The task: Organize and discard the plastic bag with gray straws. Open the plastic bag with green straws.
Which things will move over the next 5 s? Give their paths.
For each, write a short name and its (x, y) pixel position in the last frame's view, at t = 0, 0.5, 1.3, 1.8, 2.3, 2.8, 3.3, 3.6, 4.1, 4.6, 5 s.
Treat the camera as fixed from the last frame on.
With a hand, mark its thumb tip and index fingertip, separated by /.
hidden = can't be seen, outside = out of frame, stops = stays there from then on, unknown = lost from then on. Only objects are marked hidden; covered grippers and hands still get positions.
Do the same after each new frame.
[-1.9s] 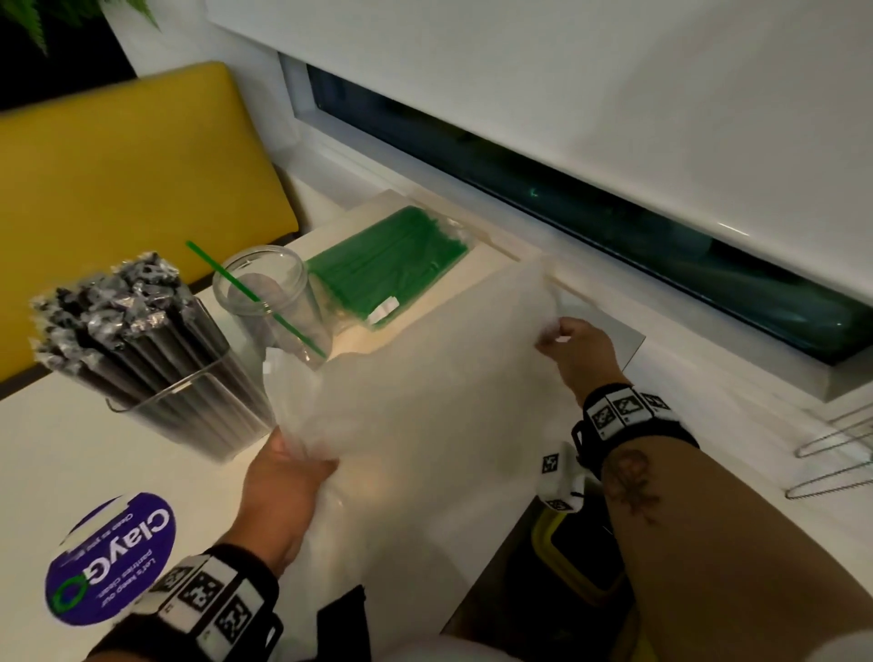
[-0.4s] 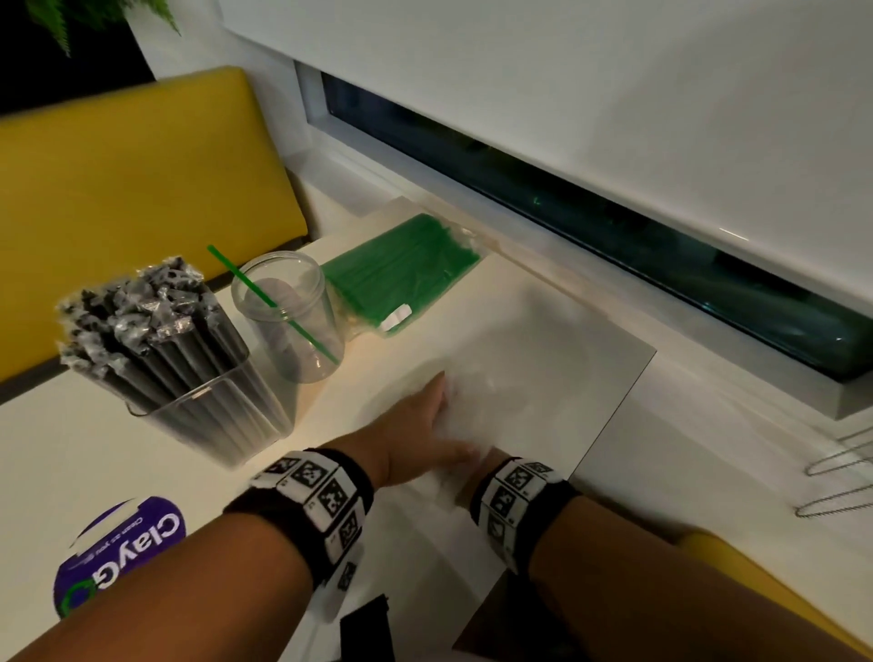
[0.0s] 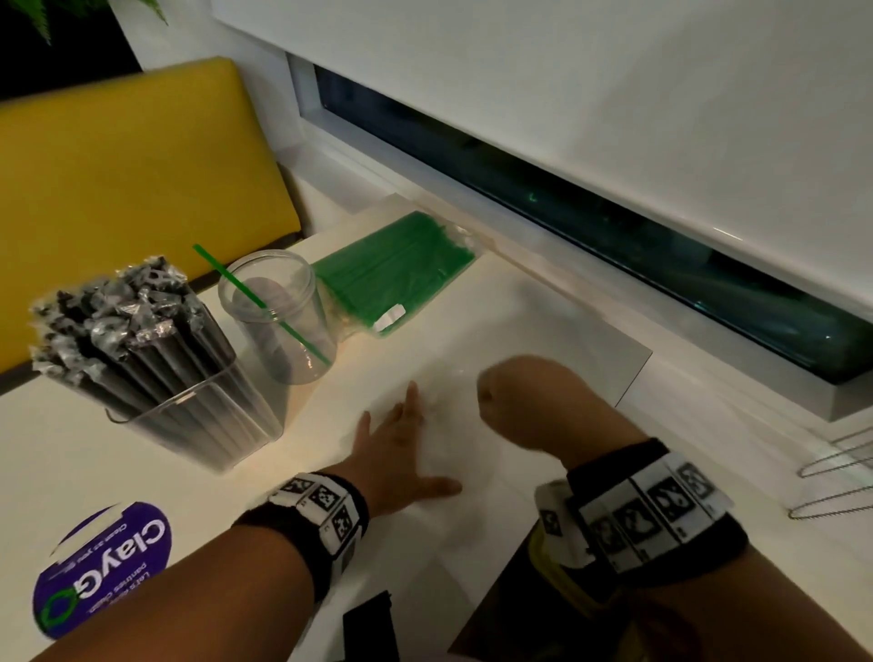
empty translucent plastic bag: (430, 437) (421, 444) (433, 404) (463, 377) (552, 298) (557, 287) (557, 287) (573, 354) (555, 359) stops
clear plastic bag of green straws: (394, 270) (394, 270) (394, 270) (394, 270) (401, 258) (426, 283) (452, 391) (430, 408) (410, 427) (406, 437) (367, 529)
left hand: (461, 481)/(410, 381) (385, 492)/(403, 453) (432, 422)/(395, 405) (416, 360)/(422, 344) (405, 341)/(406, 283) (445, 348)/(437, 344) (433, 388)/(402, 362) (398, 440)/(361, 422) (412, 439)/(360, 378) (396, 428)/(411, 425) (397, 431)/(382, 420)
right hand: (488, 396)/(483, 401) (445, 526)/(424, 411) (457, 410)/(465, 394) (460, 377)/(482, 369) (571, 340)/(577, 329) (459, 339)/(445, 326) (517, 351)/(531, 320) (511, 373)/(535, 357) (485, 436)/(486, 438) (404, 386)/(412, 392) (408, 418)/(456, 366)

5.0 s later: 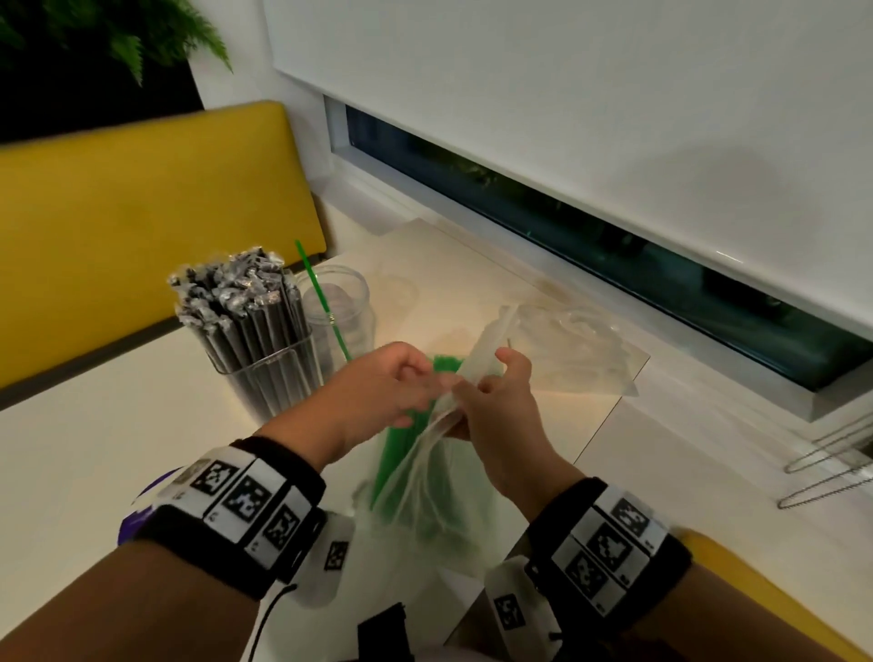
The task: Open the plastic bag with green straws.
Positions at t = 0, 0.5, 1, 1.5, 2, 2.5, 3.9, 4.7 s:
clear plastic bag of green straws: (430, 457) (413, 456) (412, 460) (421, 447) (417, 453) (422, 438) (440, 428) (452, 422)
left hand: (455, 379)/(437, 379) (410, 391)/(428, 401) (448, 412)/(444, 411) (397, 423)/(381, 432) (432, 402)/(428, 410) (384, 388)/(396, 396) (424, 394)/(395, 368) (415, 416)/(405, 417)
right hand: (456, 381)/(492, 344) (440, 400)/(449, 400) (435, 394)/(442, 399) (478, 379)/(493, 385) (458, 392)/(447, 404) (453, 469)/(460, 479) (471, 370)/(470, 343) (423, 448)/(417, 416)

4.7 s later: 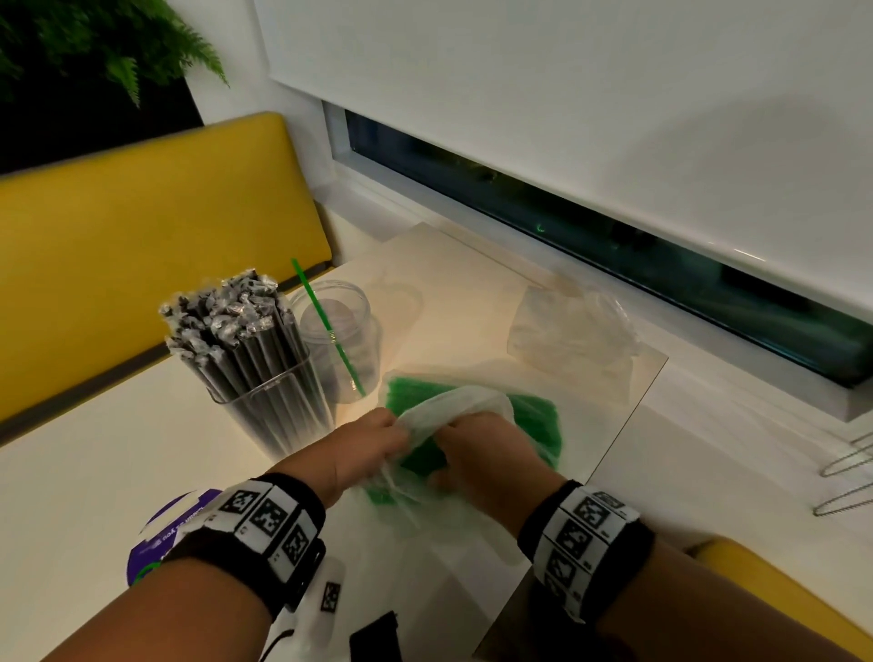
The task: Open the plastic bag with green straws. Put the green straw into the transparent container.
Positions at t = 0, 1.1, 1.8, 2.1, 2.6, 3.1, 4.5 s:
clear plastic bag of green straws: (457, 444) (480, 442) (470, 438) (453, 472) (451, 479) (448, 477) (459, 421)
bunch of green straws: hidden hidden (443, 419) (428, 377) (334, 211) (316, 329) (316, 329)
left hand: (419, 437)/(410, 437) (391, 441)/(439, 423) (376, 478)/(425, 429) (410, 456)/(421, 417) (414, 494)/(409, 468) (406, 479)/(413, 457) (404, 416)/(410, 401)
right hand: (429, 469)/(422, 434) (430, 485)/(425, 479) (427, 429)/(422, 426) (386, 377)/(393, 363) (304, 193)/(323, 195) (338, 321)/(375, 250) (425, 440)/(422, 440)

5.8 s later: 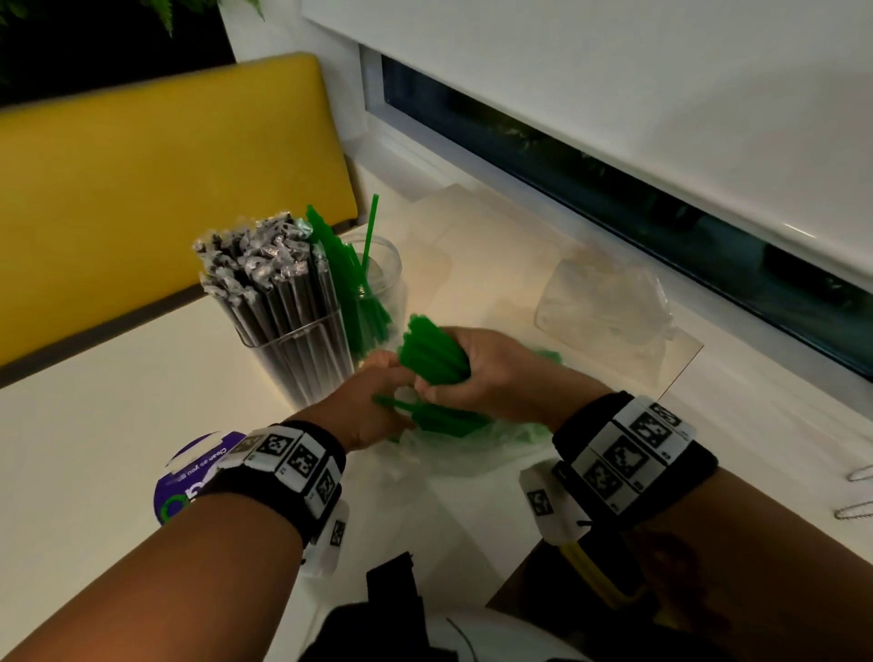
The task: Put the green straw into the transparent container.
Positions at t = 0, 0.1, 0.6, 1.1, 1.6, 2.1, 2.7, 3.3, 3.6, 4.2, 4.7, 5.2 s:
clear plastic bag of green straws: (471, 430) (477, 425) (460, 420) (451, 423) (452, 406) (493, 394) (492, 391) (492, 402) (482, 413) (477, 408) (491, 435) (491, 435)
bunch of green straws: (443, 366) (460, 333) (402, 129) (376, 258) hidden hidden hidden hidden hidden hidden hidden hidden
bunch of green straws: hidden hidden hidden hidden hidden hidden hidden (480, 398) (481, 383) (503, 309) (564, 138) (409, 116)
left hand: (427, 427)/(435, 395) (426, 423)/(445, 400) (424, 420)/(443, 395) (406, 427)/(442, 401) (411, 420)/(447, 394) (443, 408)/(451, 359) (425, 419)/(454, 371) (389, 435)/(443, 365) (391, 435)/(441, 365) (403, 432)/(439, 350) (444, 319)/(353, 296) (418, 278)/(326, 263)
right hand: (417, 393)/(415, 372) (420, 346)/(428, 326) (367, 110)/(387, 107) (359, 226)/(394, 173) (408, 222)/(397, 224) (439, 433)/(424, 422) (443, 430)/(435, 393) (456, 411)/(444, 403) (460, 409)/(454, 394) (458, 297)/(465, 291) (549, 82)/(570, 75) (374, 73)/(390, 64)

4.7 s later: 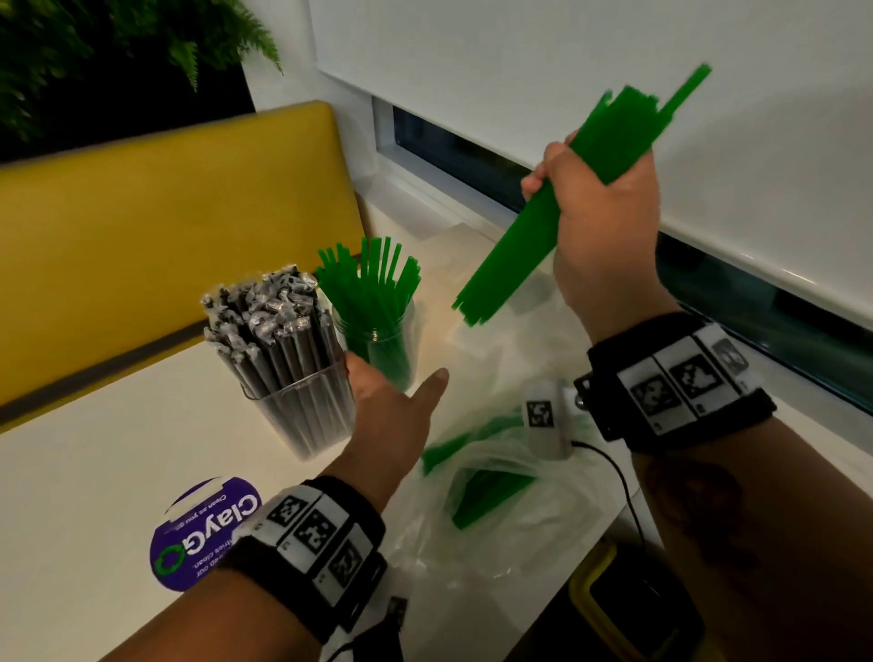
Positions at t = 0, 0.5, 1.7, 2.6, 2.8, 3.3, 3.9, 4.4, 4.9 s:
clear plastic bag of green straws: (498, 489) (498, 489) (498, 489) (512, 429) (518, 441) (509, 440) (485, 450) stops
bunch of green straws: (562, 202) (412, 179) (391, 303) hidden hidden hidden hidden hidden hidden
bunch of green straws: hidden hidden hidden hidden hidden (476, 451) (501, 380) (549, 171) (418, 188)
left hand: (446, 369)/(357, 343) (421, 324)/(331, 309) (435, 320)/(368, 290) (430, 432)/(442, 411) (468, 438)/(423, 396) (407, 430)/(409, 396) (405, 430)/(405, 401) (451, 343)/(336, 312) (438, 320)/(368, 283)
right hand: (547, 151)/(567, 144) (379, 140)/(394, 133) (360, 260)/(358, 240) (463, 474)/(451, 428) (457, 482)/(465, 466) (472, 454)/(456, 451) (466, 379)/(474, 368) (514, 138)/(531, 131) (379, 166)/(396, 160)

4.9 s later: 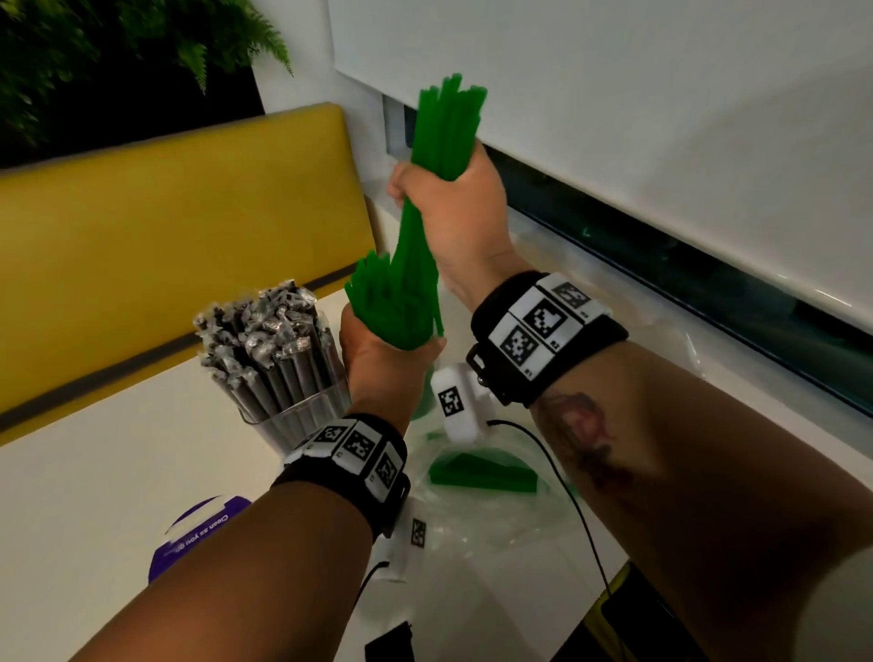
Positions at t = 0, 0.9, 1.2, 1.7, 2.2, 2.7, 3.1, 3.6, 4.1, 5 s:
clear plastic bag of green straws: (491, 475) (491, 475) (491, 475) (491, 475) (524, 444) (521, 454) (506, 436) (499, 457) stops
bunch of green straws: (432, 202) (419, 271) hidden hidden hidden hidden hidden hidden hidden hidden
bunch of green straws: hidden hidden hidden hidden hidden (483, 465) (476, 453) (615, 187) (443, 202) hidden
left hand: (451, 339)/(377, 298) (446, 344)/(382, 302) (450, 342)/(373, 295) (453, 353)/(350, 330) (450, 458)/(447, 440) (435, 458)/(435, 438) (413, 440)/(415, 439) (460, 447)/(405, 388) (455, 327)/(365, 285) (453, 335)/(381, 294)
right hand: (391, 179)/(409, 173) (382, 218)/(448, 142) (363, 271)/(365, 239) (393, 256)/(388, 241) (456, 479)/(445, 454) (466, 461)/(458, 454) (458, 454)/(456, 449) (620, 99)/(638, 111) (409, 132)/(422, 136) (361, 245)/(372, 211)

